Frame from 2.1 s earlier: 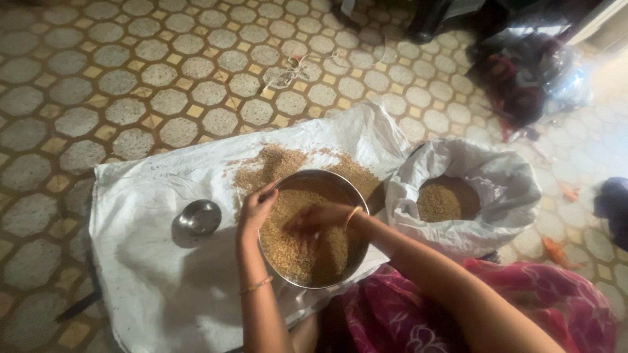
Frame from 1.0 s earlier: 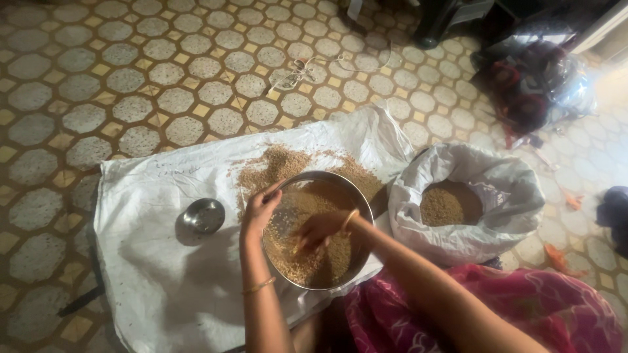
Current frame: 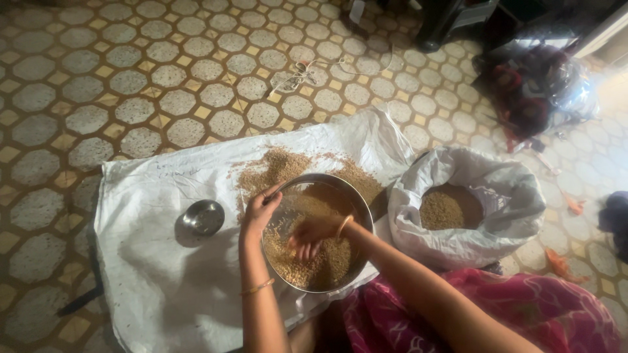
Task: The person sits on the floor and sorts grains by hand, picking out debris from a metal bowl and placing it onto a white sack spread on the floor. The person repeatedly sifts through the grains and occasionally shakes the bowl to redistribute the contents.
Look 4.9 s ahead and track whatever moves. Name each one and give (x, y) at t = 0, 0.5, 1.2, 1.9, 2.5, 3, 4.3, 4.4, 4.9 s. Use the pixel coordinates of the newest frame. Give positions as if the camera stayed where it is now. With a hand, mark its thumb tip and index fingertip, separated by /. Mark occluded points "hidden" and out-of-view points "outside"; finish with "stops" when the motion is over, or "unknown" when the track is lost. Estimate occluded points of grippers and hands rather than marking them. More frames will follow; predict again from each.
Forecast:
right hand: (293, 242)/(291, 249) (310, 208)/(302, 206) (314, 215)/(307, 218) (332, 222)/(328, 221) (280, 235)/(281, 234) (282, 241)/(285, 240) (289, 231)/(290, 227) (291, 220)/(289, 220) (239, 191)/(234, 188)

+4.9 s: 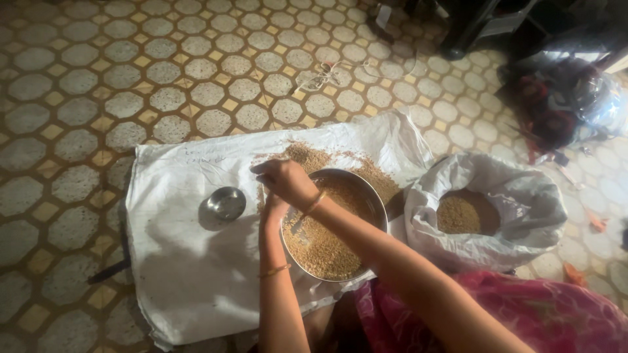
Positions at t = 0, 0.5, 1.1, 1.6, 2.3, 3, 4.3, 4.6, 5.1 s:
right hand: (260, 174)/(255, 171) (354, 262)/(342, 257) (339, 190)/(329, 182) (339, 254)/(330, 256) (305, 257)/(302, 263) (305, 226)/(303, 228) (316, 213)/(311, 215) (302, 242)/(298, 246) (328, 199)/(318, 192)

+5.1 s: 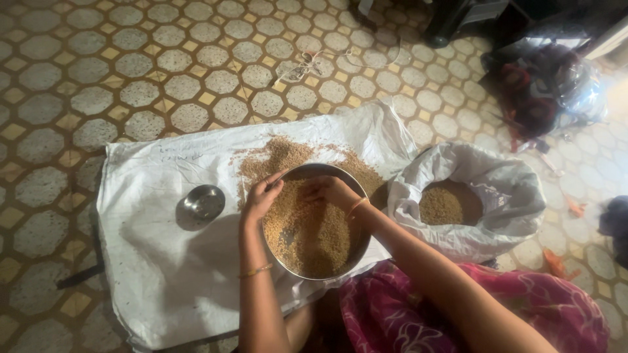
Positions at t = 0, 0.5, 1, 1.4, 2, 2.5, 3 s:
right hand: (313, 196)/(302, 190) (304, 216)/(299, 218) (302, 243)/(296, 251) (310, 197)/(302, 195) (302, 231)/(286, 222) (301, 218)/(289, 215) (292, 216)/(279, 210)

